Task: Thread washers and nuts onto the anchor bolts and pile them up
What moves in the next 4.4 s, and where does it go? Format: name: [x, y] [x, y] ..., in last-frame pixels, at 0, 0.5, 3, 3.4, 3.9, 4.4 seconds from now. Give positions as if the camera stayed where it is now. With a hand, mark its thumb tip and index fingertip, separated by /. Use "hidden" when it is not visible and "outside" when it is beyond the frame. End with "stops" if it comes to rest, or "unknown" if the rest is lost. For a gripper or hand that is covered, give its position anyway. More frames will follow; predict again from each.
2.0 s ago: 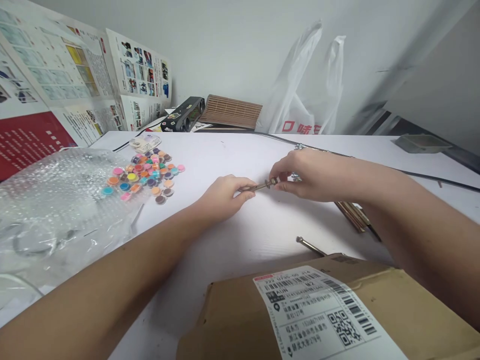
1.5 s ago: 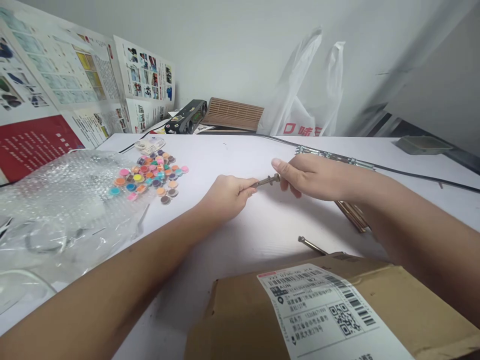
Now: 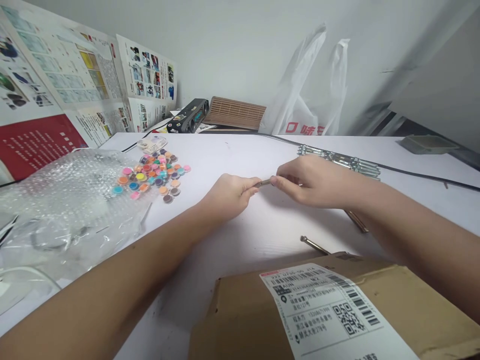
brass anchor bolt: [264, 183] [319, 188] [328, 191] stops
brass anchor bolt: [316, 246] [316, 246] [270, 198] stops
brass expansion sleeve: hidden hidden [346, 213] [278, 190] [271, 197] [269, 199]
left hand: [255, 190]/[263, 187] [274, 206]/[279, 173] [269, 208]/[268, 210] [271, 208]/[270, 209] [270, 208]/[270, 210] [270, 209]/[274, 203]
right hand: [275, 184]/[296, 193] [326, 171]/[362, 187] [348, 212]/[369, 214] [282, 183]/[284, 187] [279, 194]/[276, 189] [404, 201]/[405, 205]

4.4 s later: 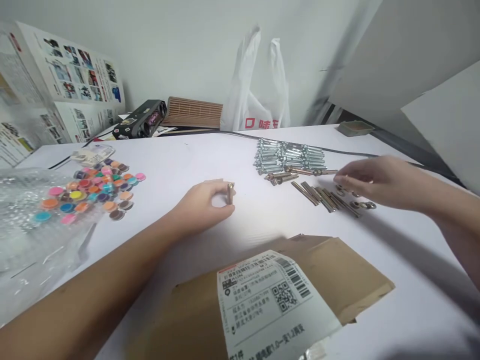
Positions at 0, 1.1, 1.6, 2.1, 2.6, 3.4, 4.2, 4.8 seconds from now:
flat metal washer: hidden [268, 179] [221, 190] [227, 187] stops
metal hex nut: hidden hidden hidden [356, 192] [357, 190] [228, 186] [197, 261] [185, 269]
left hand: [230, 204]/[234, 197] [234, 201]/[238, 202] [232, 202]/[240, 201] [237, 200]/[237, 201] [236, 202]/[235, 201] [235, 200]/[238, 207] [232, 199]/[234, 204] [232, 199]/[234, 202]
right hand: [336, 176]/[339, 179] [270, 178]/[289, 192] [219, 189]/[244, 205] [361, 188]/[371, 194] [361, 191]/[368, 196] [228, 196]/[230, 189] [210, 270]/[220, 260] [195, 277]/[185, 270]

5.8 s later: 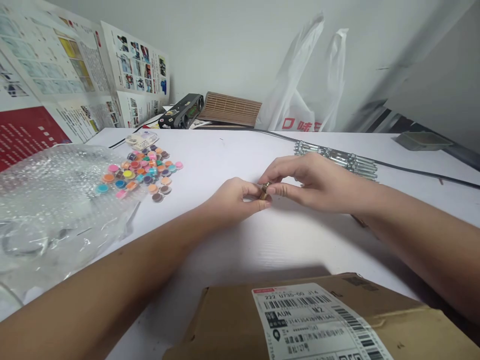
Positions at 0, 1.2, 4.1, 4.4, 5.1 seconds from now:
brass anchor bolt: [262, 192] [264, 195] [247, 171] [247, 171] [371, 188]
metal hex nut: [265, 187] [268, 191] [253, 166] [253, 167] hidden
left hand: [270, 203]/[269, 208] [274, 204]/[270, 211] [252, 179]/[252, 180] [253, 180]/[252, 185] [263, 182]/[258, 190]
right hand: [275, 192]/[262, 192] [275, 204]/[270, 195] unknown

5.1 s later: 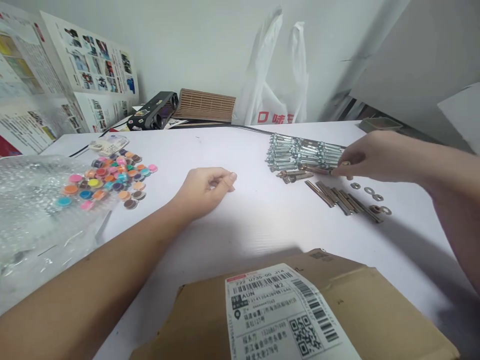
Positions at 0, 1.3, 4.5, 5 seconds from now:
brass anchor bolt: [335, 171] hidden [319, 169] [319, 169]
brass anchor bolt: hidden [274, 179] [227, 170] [229, 170]
left hand: [236, 176]/[235, 185] [254, 184]/[256, 177] [238, 179]/[235, 180] [236, 179]/[235, 179]
right hand: [335, 167]/[353, 160] [283, 191]/[286, 196] unknown

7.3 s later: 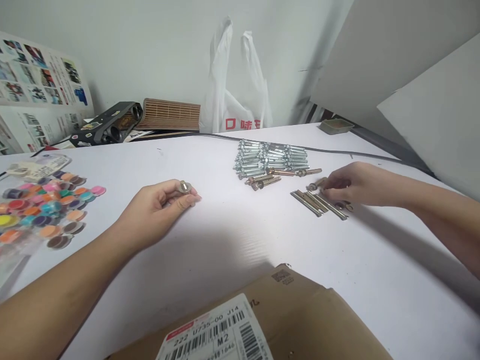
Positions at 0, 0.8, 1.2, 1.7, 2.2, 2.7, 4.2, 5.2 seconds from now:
brass anchor bolt: [181, 189] [182, 189] [184, 189] [188, 194] [186, 192] [188, 191] [195, 198] [191, 200]
metal hex nut: [321, 186] [183, 183] [184, 184] [181, 192] [181, 188] [182, 189] [187, 195] hidden
left hand: [201, 196]/[198, 198] [196, 197]/[198, 199] [195, 197]/[197, 203] [196, 202]/[200, 207] [195, 201]/[192, 214] [194, 200]/[199, 208] [197, 205]/[201, 216] [195, 207]/[192, 220]
right hand: [331, 189]/[337, 192] [188, 187]/[189, 183] [189, 191]/[183, 189] [190, 194]/[177, 196] [180, 208]/[177, 172] [186, 190]/[177, 188] [186, 205]/[189, 191] [192, 191]/[214, 203]

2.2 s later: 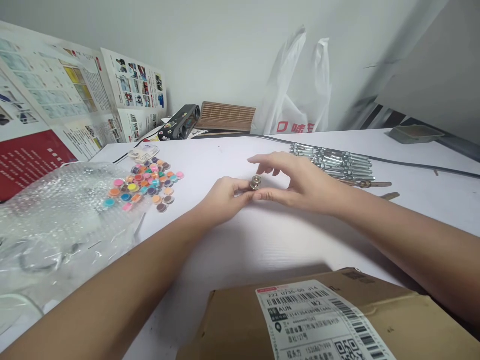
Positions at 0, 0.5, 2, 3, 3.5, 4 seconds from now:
brass anchor bolt: [253, 185] [252, 184] [258, 191] [255, 192] [374, 183] [375, 182]
left hand: [262, 193]/[254, 204] [258, 192]/[258, 200] [261, 197]/[260, 207] [256, 198]/[251, 210] [268, 200]/[270, 194] [261, 193]/[261, 203]
right hand: [257, 196]/[251, 167] [259, 183]/[249, 180] [262, 195]/[260, 184] [262, 185]/[278, 198] [384, 173]/[405, 185] [393, 179]/[441, 204]

